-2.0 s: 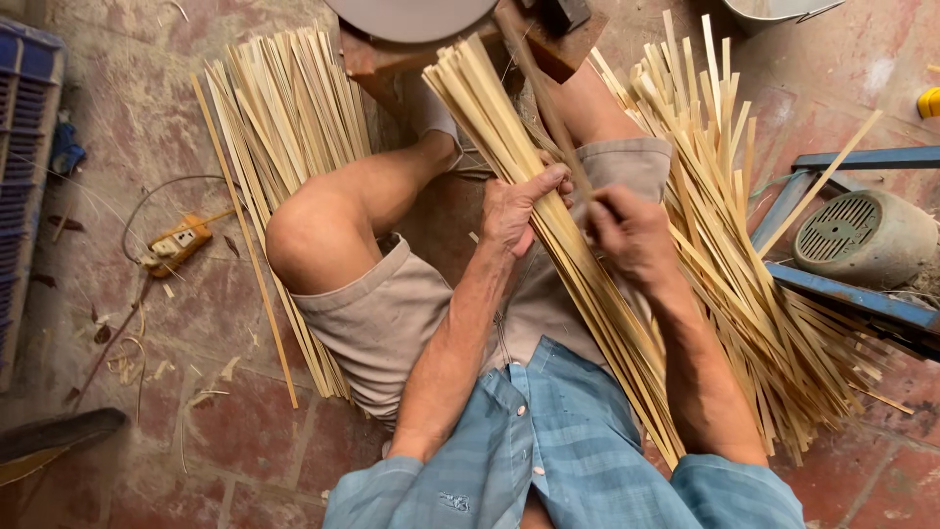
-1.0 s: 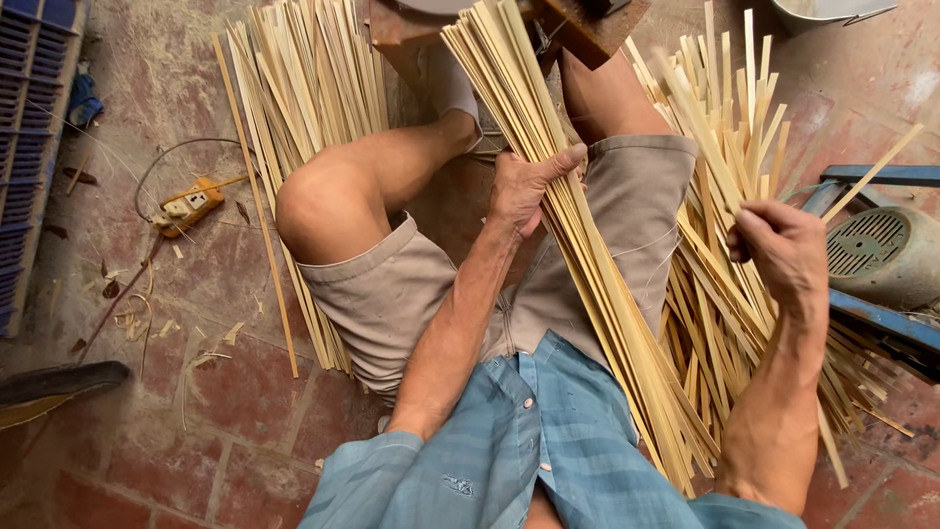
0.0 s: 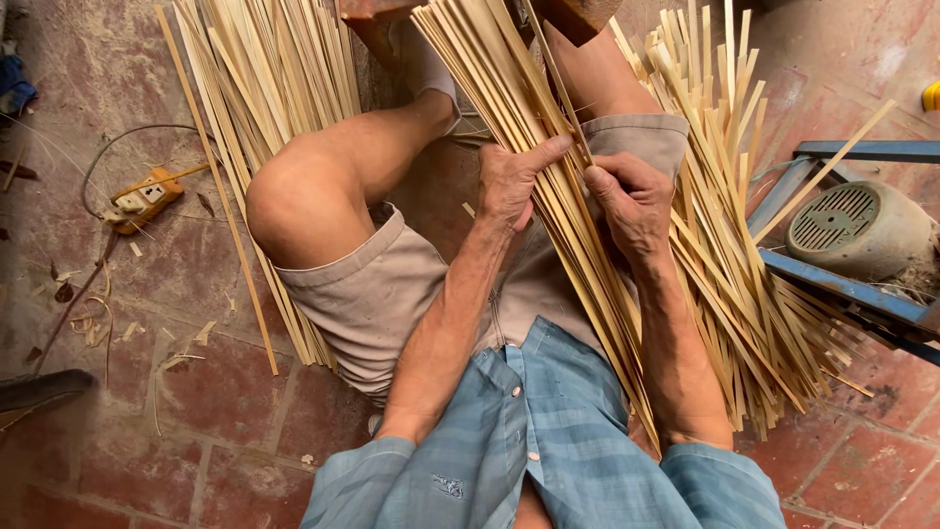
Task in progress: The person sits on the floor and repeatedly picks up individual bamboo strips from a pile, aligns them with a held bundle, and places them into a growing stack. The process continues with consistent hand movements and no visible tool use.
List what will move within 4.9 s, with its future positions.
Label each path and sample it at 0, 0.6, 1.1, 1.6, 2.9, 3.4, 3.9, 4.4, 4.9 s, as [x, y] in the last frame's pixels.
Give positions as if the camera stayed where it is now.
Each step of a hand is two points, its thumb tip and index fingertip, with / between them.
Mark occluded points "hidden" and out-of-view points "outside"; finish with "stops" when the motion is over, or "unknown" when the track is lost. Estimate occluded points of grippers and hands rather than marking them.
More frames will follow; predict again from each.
bundle of bamboo strips: [566, 213] [572, 214] [569, 217] [579, 228] [575, 226] [563, 214] [567, 215] [565, 225] [568, 223]
bamboo strip: [596, 179] [679, 207] [619, 76] hidden hidden hidden hidden hidden hidden
bamboo strip: hidden hidden hidden hidden [588, 201] [629, 189] [626, 108] [677, 195] hidden
bamboo strip: hidden hidden hidden hidden hidden hidden hidden [586, 202] [651, 203]
right hand: [587, 169]/[585, 163] [645, 132]/[637, 139] [587, 12]/[586, 42] [671, 186]/[666, 175] [706, 184]/[695, 180] [622, 164]/[610, 166] [604, 58]/[603, 76] [647, 119]/[641, 116] [625, 164]/[627, 151]

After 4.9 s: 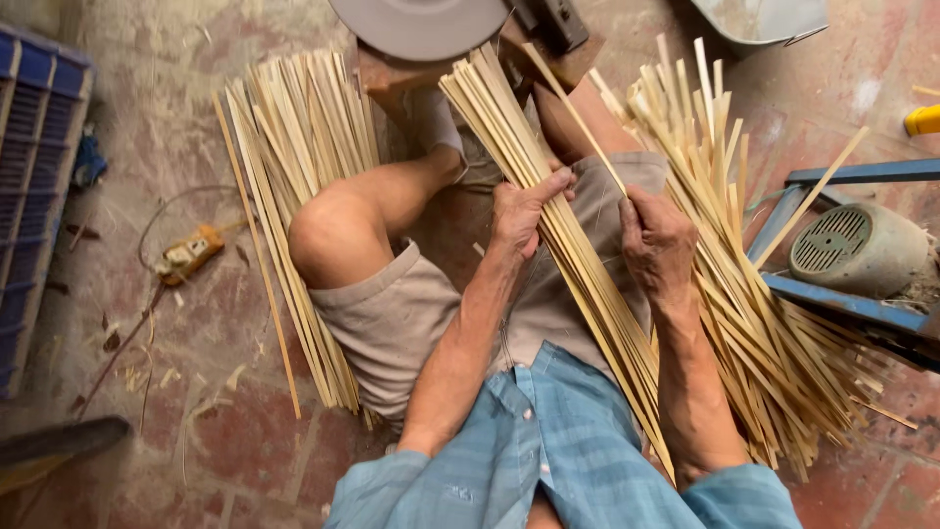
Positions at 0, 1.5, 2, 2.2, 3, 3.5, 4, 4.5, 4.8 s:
bamboo strip: hidden [611, 243] [614, 236] [610, 241] [603, 138] hidden hidden hidden hidden
bamboo strip: hidden hidden hidden hidden [603, 231] [605, 239] [617, 155] [676, 231] hidden
right hand: [619, 202]/[620, 191] [603, 213]/[599, 217] [605, 211]/[601, 206] [599, 209]/[596, 198] [574, 82]/[575, 101] [626, 207]/[628, 202] [596, 104]/[607, 94] [642, 158]/[646, 146] [606, 223]/[615, 210]

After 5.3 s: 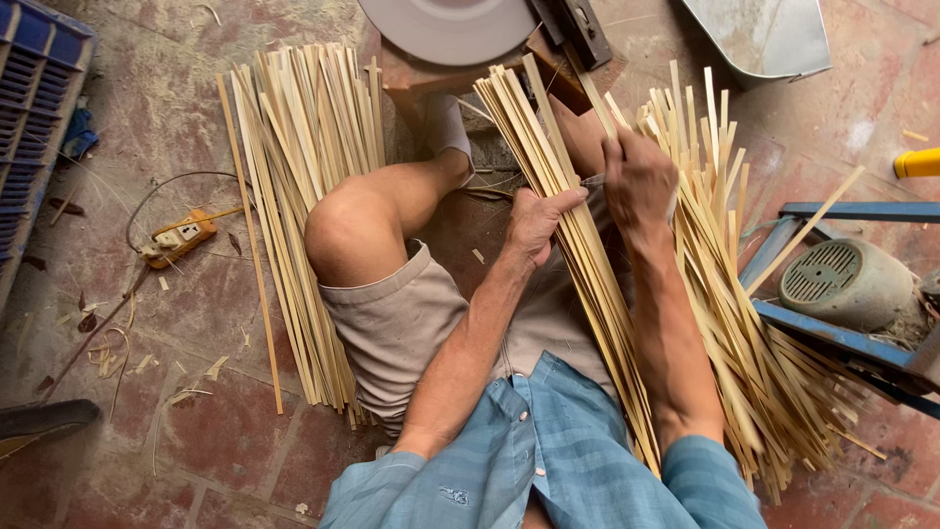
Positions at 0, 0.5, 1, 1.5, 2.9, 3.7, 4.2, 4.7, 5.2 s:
bundle of bamboo strips: [586, 264] [586, 244] [577, 256] [582, 256] [578, 261] [577, 261] [576, 263] stops
bamboo strip: [634, 191] [670, 197] hidden hidden hidden hidden hidden hidden hidden
bamboo strip: hidden hidden [623, 235] [658, 225] hidden hidden hidden hidden hidden
bamboo strip: hidden hidden hidden hidden hidden hidden [673, 255] [639, 183] hidden
left hand: [581, 196]/[579, 191] [582, 185]/[578, 181] [571, 180]/[570, 172] [577, 198]/[574, 193] [572, 180]/[571, 174] [574, 184]/[571, 181] [572, 190]/[571, 174] [568, 183]/[565, 177] [567, 178]/[565, 172]
right hand: [605, 135]/[611, 145] [628, 133]/[633, 147] [613, 211]/[607, 212] [610, 140]/[604, 145] [603, 120]/[594, 129] [628, 220]/[632, 212] [620, 150]/[611, 150] [609, 130]/[603, 148] [598, 210]/[592, 207]

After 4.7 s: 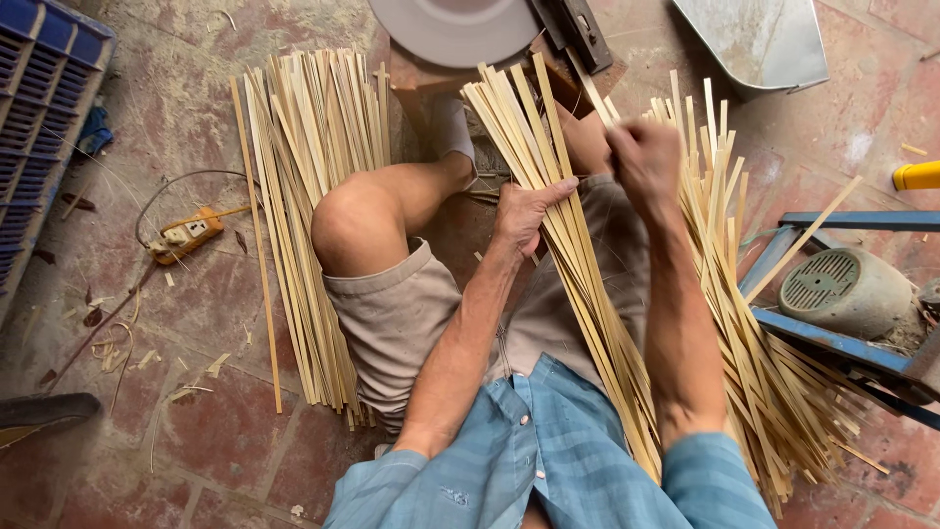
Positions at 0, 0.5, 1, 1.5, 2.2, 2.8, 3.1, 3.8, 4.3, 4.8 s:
bamboo strip: hidden [609, 247] [614, 148] [707, 267] hidden hidden hidden hidden hidden hidden
bamboo strip: hidden hidden hidden hidden hidden [590, 246] [591, 239] [620, 137] hidden hidden
bamboo strip: hidden hidden hidden hidden hidden hidden hidden hidden [596, 242] [679, 244]
right hand: [612, 130]/[605, 148] [600, 210]/[594, 207] [594, 96]/[590, 117] [679, 204]/[684, 207] [621, 135]/[613, 148] [683, 205]/[684, 209] [594, 219]/[597, 212] [595, 88]/[593, 108] [628, 224]/[631, 207] [626, 151]/[622, 139]

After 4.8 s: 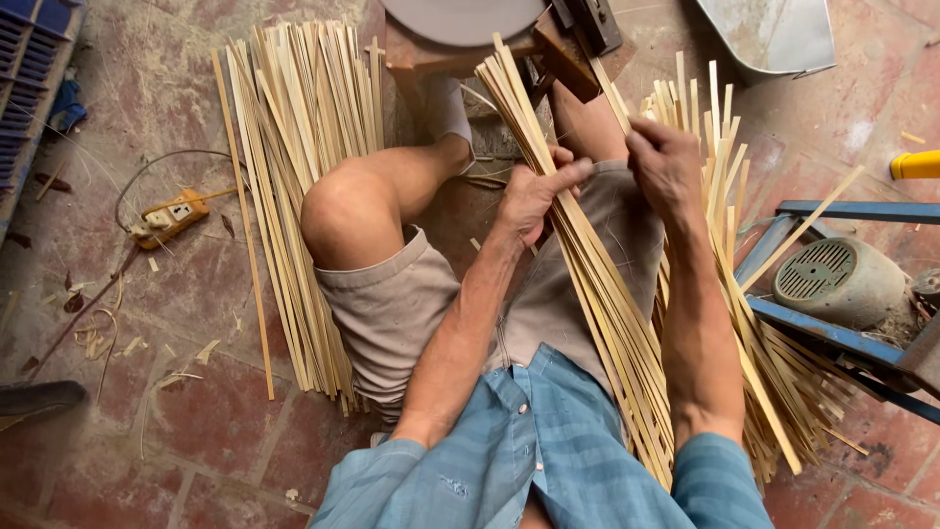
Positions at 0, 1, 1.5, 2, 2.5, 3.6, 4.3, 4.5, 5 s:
bamboo strip: hidden [615, 228] [692, 263] [618, 131] hidden hidden hidden hidden hidden
bamboo strip: hidden hidden hidden hidden hidden [588, 220] [635, 157] [627, 135] hidden
right hand: [630, 138]/[625, 125] [607, 205]/[607, 199] [632, 149]/[630, 151] [591, 73]/[590, 89] [608, 210]/[610, 200] [684, 220]/[700, 203] [611, 101]/[601, 109] [603, 86]/[595, 92] [609, 210]/[610, 199]

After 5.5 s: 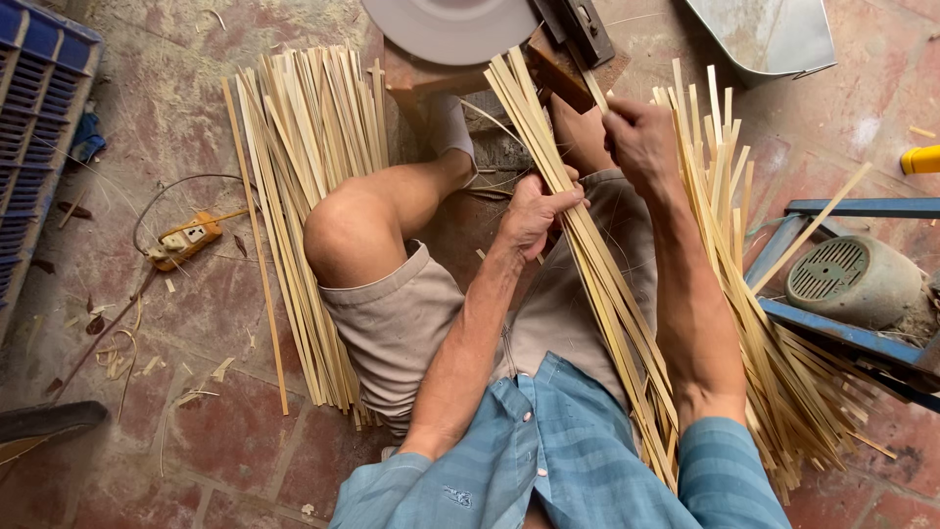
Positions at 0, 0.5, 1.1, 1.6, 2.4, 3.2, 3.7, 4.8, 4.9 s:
bamboo strip: [634, 169] [715, 266] hidden hidden hidden hidden hidden hidden hidden
bamboo strip: hidden hidden [679, 260] [645, 175] hidden hidden hidden hidden hidden
bamboo strip: hidden hidden hidden hidden hidden [612, 239] [680, 260] hidden hidden
left hand: [580, 190]/[575, 178] [576, 174]/[574, 175] [568, 169]/[572, 173] [587, 188]/[586, 186] [567, 171]/[571, 184] [593, 185]/[587, 188] [587, 199]/[581, 187] [581, 188]/[582, 179] [585, 187]/[585, 178]
right hand: [610, 119]/[601, 122] [668, 183]/[662, 182] [642, 165]/[642, 172] [617, 114]/[612, 137] [642, 174]/[638, 163] [650, 225]/[658, 207] [635, 165]/[627, 148] [644, 214]/[638, 216] [640, 179]/[632, 185]

